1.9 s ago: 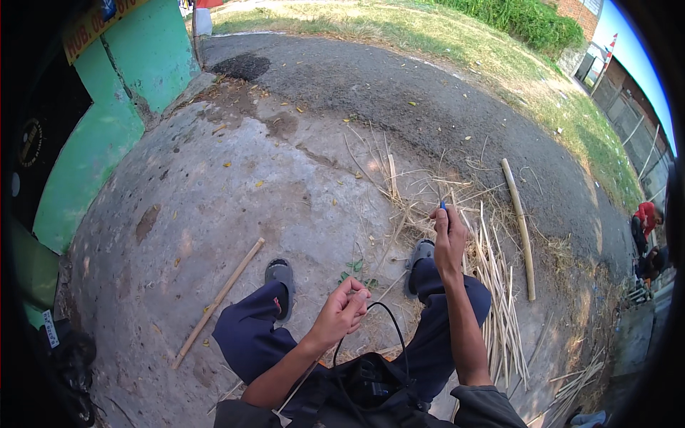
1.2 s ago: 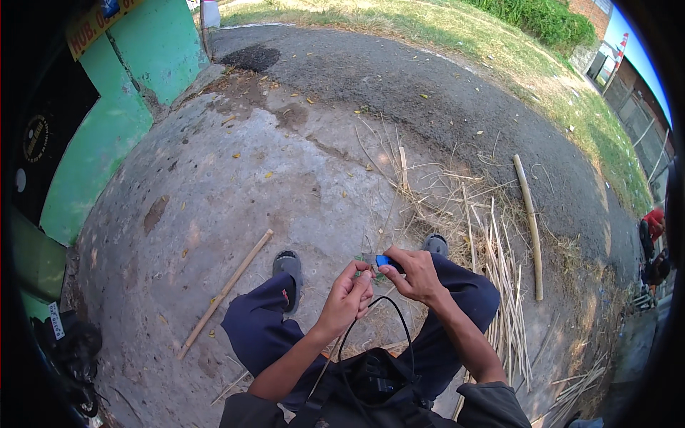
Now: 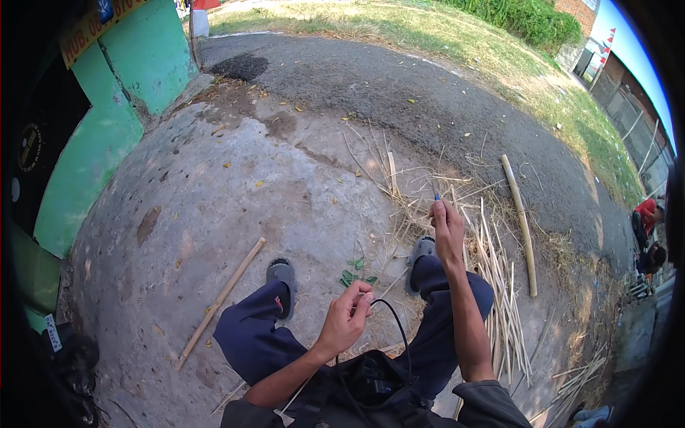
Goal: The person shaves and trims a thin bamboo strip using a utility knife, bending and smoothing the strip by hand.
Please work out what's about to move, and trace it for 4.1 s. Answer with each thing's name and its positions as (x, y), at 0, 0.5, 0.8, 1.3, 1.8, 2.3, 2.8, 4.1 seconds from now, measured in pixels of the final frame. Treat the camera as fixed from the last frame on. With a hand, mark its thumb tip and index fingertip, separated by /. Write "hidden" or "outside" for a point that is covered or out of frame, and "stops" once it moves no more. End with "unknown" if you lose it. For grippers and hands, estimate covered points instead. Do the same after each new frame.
thin bamboo strip: (362, 291) (362, 286) (366, 282) (358, 274) (356, 271) (357, 270) (362, 274) (352, 268)
blue utility knife: (438, 202) (408, 232) (408, 234) (380, 268) (380, 264) (381, 261) (400, 238) (456, 222)
left hand: (371, 295)/(370, 295) (364, 284)/(371, 290) (368, 281)/(373, 291) (358, 275)/(362, 286) (357, 275)/(358, 283) (356, 276)/(356, 282) (360, 279)/(359, 285) (346, 274)/(340, 279)
right hand: (435, 203)/(433, 217) (382, 241)/(382, 238) (384, 243)/(383, 243) (373, 276)/(380, 266) (372, 271)/(380, 261) (373, 268)/(381, 259) (386, 246)/(396, 241) (435, 216)/(438, 202)

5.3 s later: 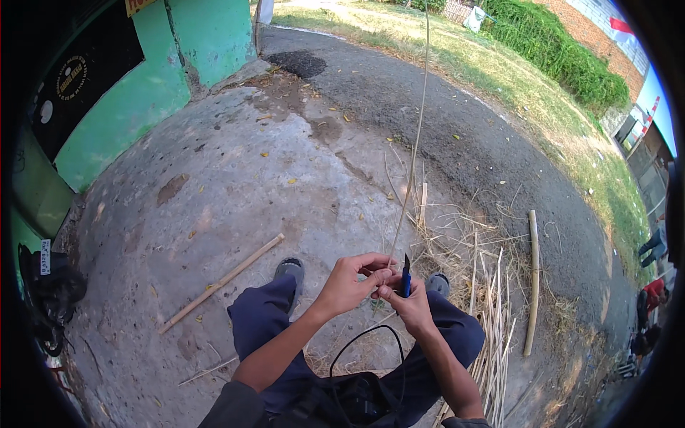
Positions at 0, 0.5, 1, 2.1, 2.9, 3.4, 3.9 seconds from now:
thin bamboo strip: (413, 166) (401, 186) (440, 210) (442, 200) (451, 211) (450, 219) (467, 224)
blue utility knife: (406, 281) (436, 266) (435, 261) (406, 279) (433, 264) (472, 256) (463, 254)
left hand: (388, 273)/(392, 260) (377, 290)/(381, 281) (382, 285)/(386, 290) (380, 291)/(380, 296) (378, 299)/(379, 304) (362, 309)/(362, 312) (375, 313)/(374, 312)
right hand: (379, 289)/(377, 284) (405, 264)/(410, 248) (404, 259)/(409, 243) (394, 285)/(407, 277) (425, 263)/(434, 263) (478, 246)/(463, 253) (437, 251)/(434, 246)

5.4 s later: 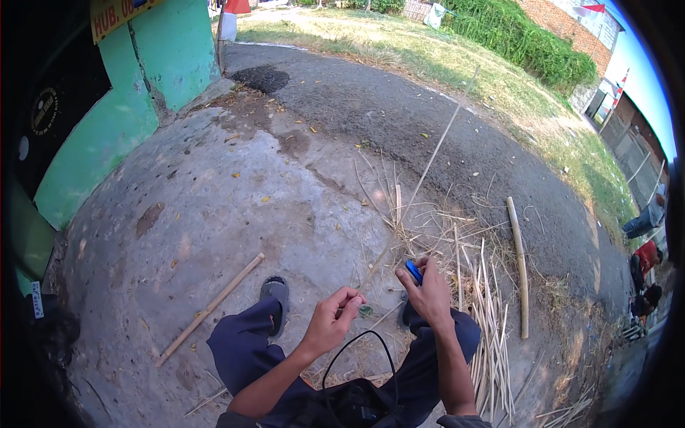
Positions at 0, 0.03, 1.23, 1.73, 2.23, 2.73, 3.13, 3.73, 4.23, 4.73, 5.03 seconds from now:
thin bamboo strip: (415, 194) (416, 195) (413, 205) (446, 234) (416, 209) (413, 207) (409, 216) (433, 224) (446, 245) (442, 255) (424, 275)
blue utility knife: (414, 272) (416, 271) (388, 284) (441, 249) (381, 291) (384, 283) (406, 268) (424, 262) (464, 244) (480, 244) (500, 244)
left hand: (359, 300)/(363, 303) (359, 300)/(362, 303) (362, 305)/(364, 305) (363, 318)/(364, 318) (358, 302)/(365, 304) (360, 302)/(361, 306) (359, 304)/(362, 309) (362, 315)/(363, 317) (356, 326)/(357, 325) (320, 331)/(322, 330) (297, 335)/(300, 332)
right hand: (406, 269)/(424, 267) (405, 270)/(423, 267) (379, 292)/(392, 282) (436, 252)/(438, 253) (375, 297)/(382, 285) (377, 290)/(386, 279) (399, 271)/(404, 267) (418, 264)/(423, 261) (461, 243)/(463, 245) (476, 242)/(479, 245) (493, 239)/(493, 244)

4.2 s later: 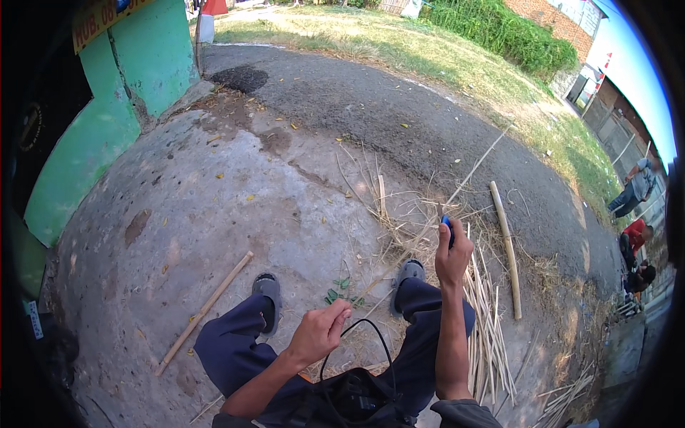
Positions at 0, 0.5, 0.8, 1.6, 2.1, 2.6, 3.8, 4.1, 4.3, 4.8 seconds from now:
thin bamboo strip: (428, 227) (425, 237) (410, 258) (191, 215) (355, 243) (390, 250) (259, 279) (280, 274) (292, 265) (341, 255)
blue utility knife: (446, 226) (462, 225) (481, 224) (469, 226) (461, 226) (461, 233) (467, 264) (453, 258) (445, 254) (428, 246)
left hand: (347, 312)/(348, 311) (312, 320)/(314, 319) (290, 327)/(293, 324) (160, 271)/(161, 273) (296, 270)/(297, 269) (303, 285)/(298, 269) (278, 271)/(277, 273) (286, 271)/(288, 270) (291, 266)/(293, 262) (326, 267)/(325, 263)
right hand: (443, 224)/(445, 227) (458, 223)/(461, 226) (474, 219)/(475, 224) (452, 226)/(451, 229) (453, 212)/(456, 203) (455, 218)/(448, 214) (481, 256)/(485, 254) (535, 409)/outside (531, 426)/outside (416, 228)/(411, 218)

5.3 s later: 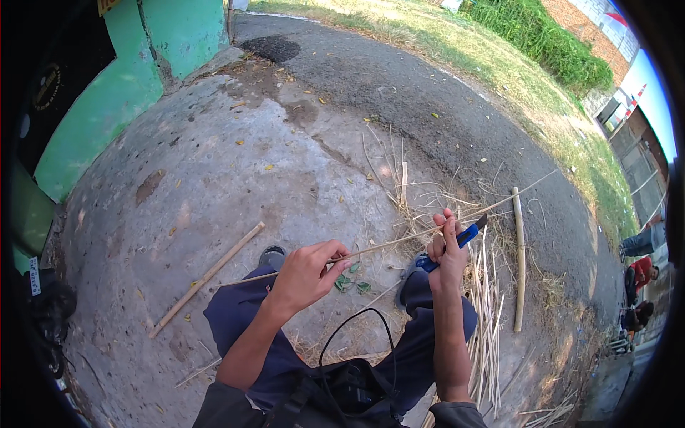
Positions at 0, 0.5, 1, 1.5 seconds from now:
thin bamboo strip: (391, 243) (391, 228) (434, 207) (417, 180)
blue utility knife: (460, 241) (454, 236) (435, 245) (381, 263)
left hand: (349, 263)/(345, 254) (341, 258)/(342, 250) (362, 275)/(370, 272) (358, 268)/(367, 272)
right hand: (454, 219)/(445, 211) (441, 224)/(440, 209) (403, 240)/(400, 235) (370, 270)/(378, 257)

